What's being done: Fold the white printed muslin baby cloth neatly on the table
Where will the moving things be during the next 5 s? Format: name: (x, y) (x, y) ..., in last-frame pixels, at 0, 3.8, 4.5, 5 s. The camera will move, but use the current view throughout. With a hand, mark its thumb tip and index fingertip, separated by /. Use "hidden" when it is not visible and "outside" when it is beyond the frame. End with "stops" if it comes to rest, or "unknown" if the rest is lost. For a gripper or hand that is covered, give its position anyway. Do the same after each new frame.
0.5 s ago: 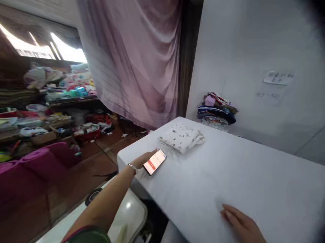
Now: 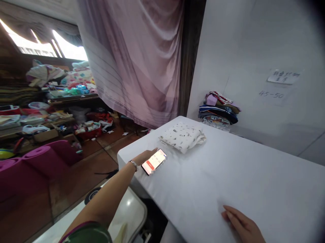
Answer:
white printed muslin baby cloth: (182, 136) hidden hidden (259, 223)
folded cream cloth with grey motifs: hidden (184, 137) (177, 130) (177, 132)
smartphone: (154, 162) (161, 157) stops
left hand: (159, 150)/(154, 158) (189, 147)/(191, 134) (176, 135)/(181, 130) (211, 165)/(206, 159)

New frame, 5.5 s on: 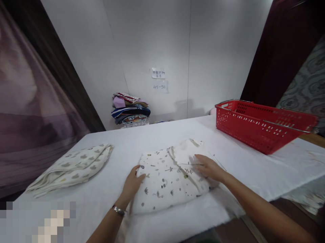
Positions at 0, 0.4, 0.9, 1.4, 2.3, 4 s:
white printed muslin baby cloth: (173, 177) (166, 186) (168, 184) (167, 183) (167, 185) (161, 91)
left hand: (142, 174)/(138, 166) (126, 187)/(124, 180) (128, 182)/(121, 183) (127, 176)/(127, 175) (136, 171)/(129, 169) unknown
right hand: (198, 166)/(196, 155) (198, 158)/(196, 159) (204, 163)/(205, 164) (200, 156)/(198, 155) (193, 150)/(192, 146) (210, 77)/(212, 72)

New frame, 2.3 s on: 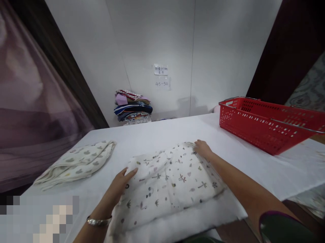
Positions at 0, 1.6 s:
white printed muslin baby cloth: (168, 184) (162, 88)
right hand: (195, 149)/(194, 145) (214, 72)/(216, 67)

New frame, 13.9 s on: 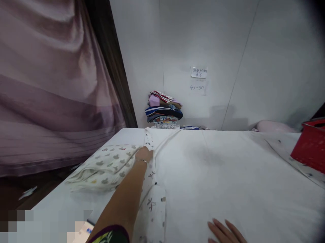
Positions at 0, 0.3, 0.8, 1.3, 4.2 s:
white printed muslin baby cloth: (218, 179) (216, 179) (214, 178) (213, 184) hidden
left hand: (151, 150)/(146, 150) (145, 143)/(142, 145) (139, 139)/(139, 139) (139, 145)/(137, 144) unknown

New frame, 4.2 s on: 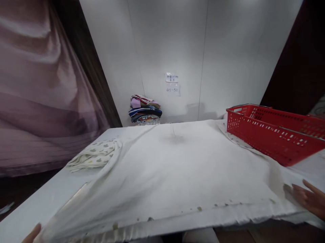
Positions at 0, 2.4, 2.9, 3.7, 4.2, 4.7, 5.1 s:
white printed muslin baby cloth: hidden (172, 167) (166, 161) (166, 159) stops

